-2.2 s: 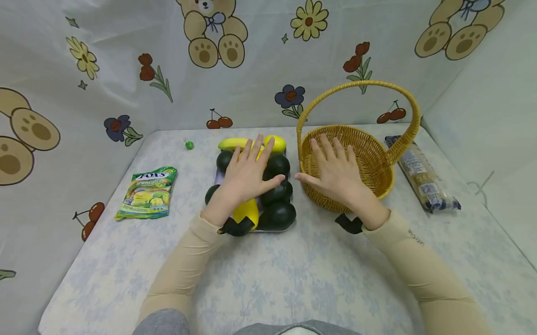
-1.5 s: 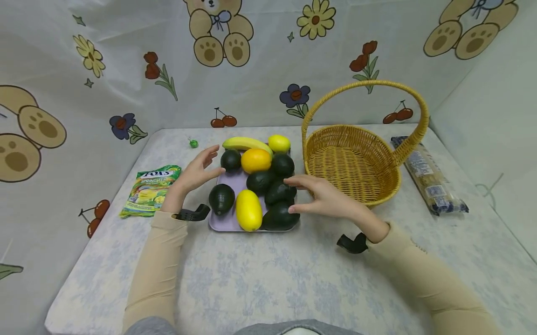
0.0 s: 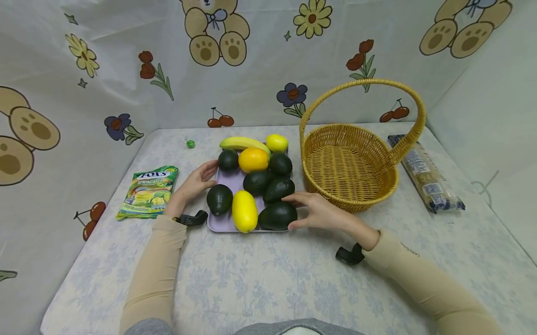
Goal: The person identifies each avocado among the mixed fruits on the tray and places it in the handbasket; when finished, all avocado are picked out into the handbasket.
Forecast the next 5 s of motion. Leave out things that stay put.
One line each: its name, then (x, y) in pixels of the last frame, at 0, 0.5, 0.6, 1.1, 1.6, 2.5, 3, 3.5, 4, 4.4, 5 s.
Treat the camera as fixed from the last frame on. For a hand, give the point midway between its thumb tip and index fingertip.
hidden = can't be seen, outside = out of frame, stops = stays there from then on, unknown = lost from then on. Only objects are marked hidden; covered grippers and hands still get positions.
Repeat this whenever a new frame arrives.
dark green avocado: (278, 216) (280, 210) (282, 207) (310, 178) (333, 172) (340, 187) stops
right hand: (289, 214) (292, 210) (294, 207) (324, 179) (348, 173) (350, 187) (354, 182) (327, 164) (286, 180) (278, 187) (280, 190)

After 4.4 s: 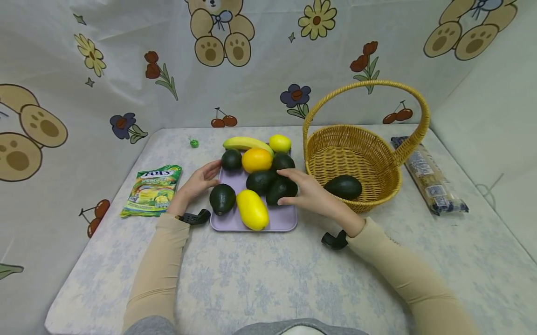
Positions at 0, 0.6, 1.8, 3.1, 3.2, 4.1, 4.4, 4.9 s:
dark green avocado: (282, 191) (282, 192) (286, 187) (362, 166) (362, 169) (364, 178) stops
right hand: (281, 187) (283, 190) (293, 188) (368, 165) (369, 167) (367, 167) (346, 157) (286, 171)

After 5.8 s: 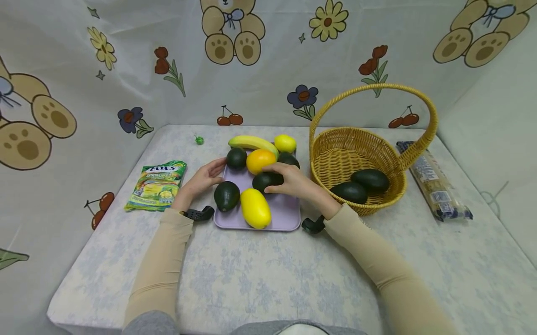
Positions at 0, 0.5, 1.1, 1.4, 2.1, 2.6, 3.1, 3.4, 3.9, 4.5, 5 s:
dark green avocado: (268, 181) (270, 185) (275, 178) (296, 168) (338, 159) (333, 171) stops
right hand: (267, 180) (271, 185) (275, 178) (299, 167) (340, 156) (335, 167) (334, 173) (333, 171) (333, 158) (286, 153) (288, 155)

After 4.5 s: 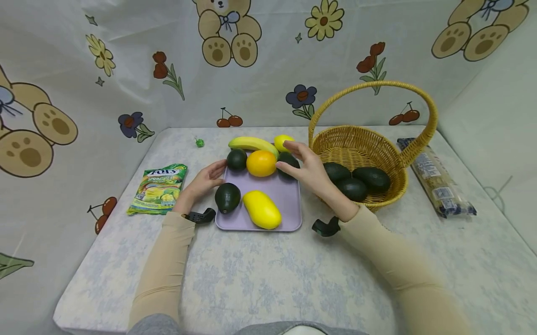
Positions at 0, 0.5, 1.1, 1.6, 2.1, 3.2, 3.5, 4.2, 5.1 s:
dark green avocado: (288, 166) (287, 164) (286, 164) (284, 162) (282, 159) (345, 140) (338, 147) (331, 154) (330, 155)
right hand: (285, 154) (287, 156) (289, 161) (286, 160) (283, 159) (346, 139) (340, 146) (333, 152) (334, 152)

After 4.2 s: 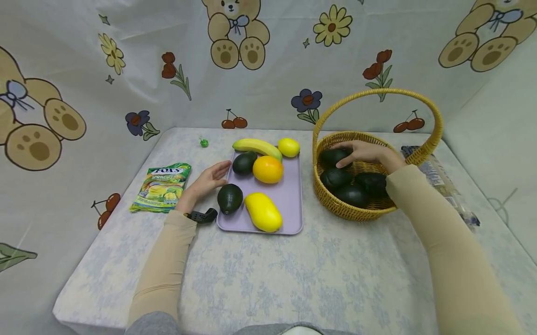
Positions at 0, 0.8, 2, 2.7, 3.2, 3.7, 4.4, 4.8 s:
dark green avocado: (230, 198) (230, 198) (230, 198) (230, 198) (230, 198) (229, 197) (229, 199) (234, 184)
right hand: (338, 156) (339, 156) (315, 151) (244, 188) (230, 191) (228, 194) (228, 200) (236, 183)

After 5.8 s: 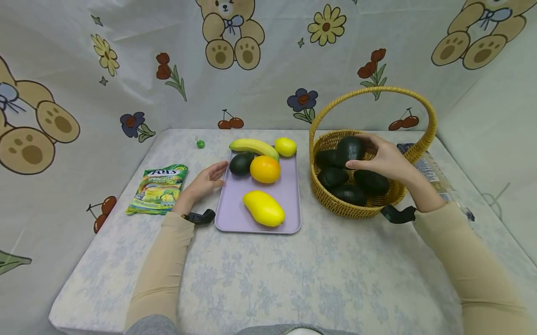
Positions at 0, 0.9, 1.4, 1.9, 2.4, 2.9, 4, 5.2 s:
dark green avocado: (351, 152) (362, 157) (361, 161) (358, 158) stops
right hand: (356, 150) (366, 153) (363, 159) (373, 149) (356, 140) (275, 135) (239, 155) (239, 158)

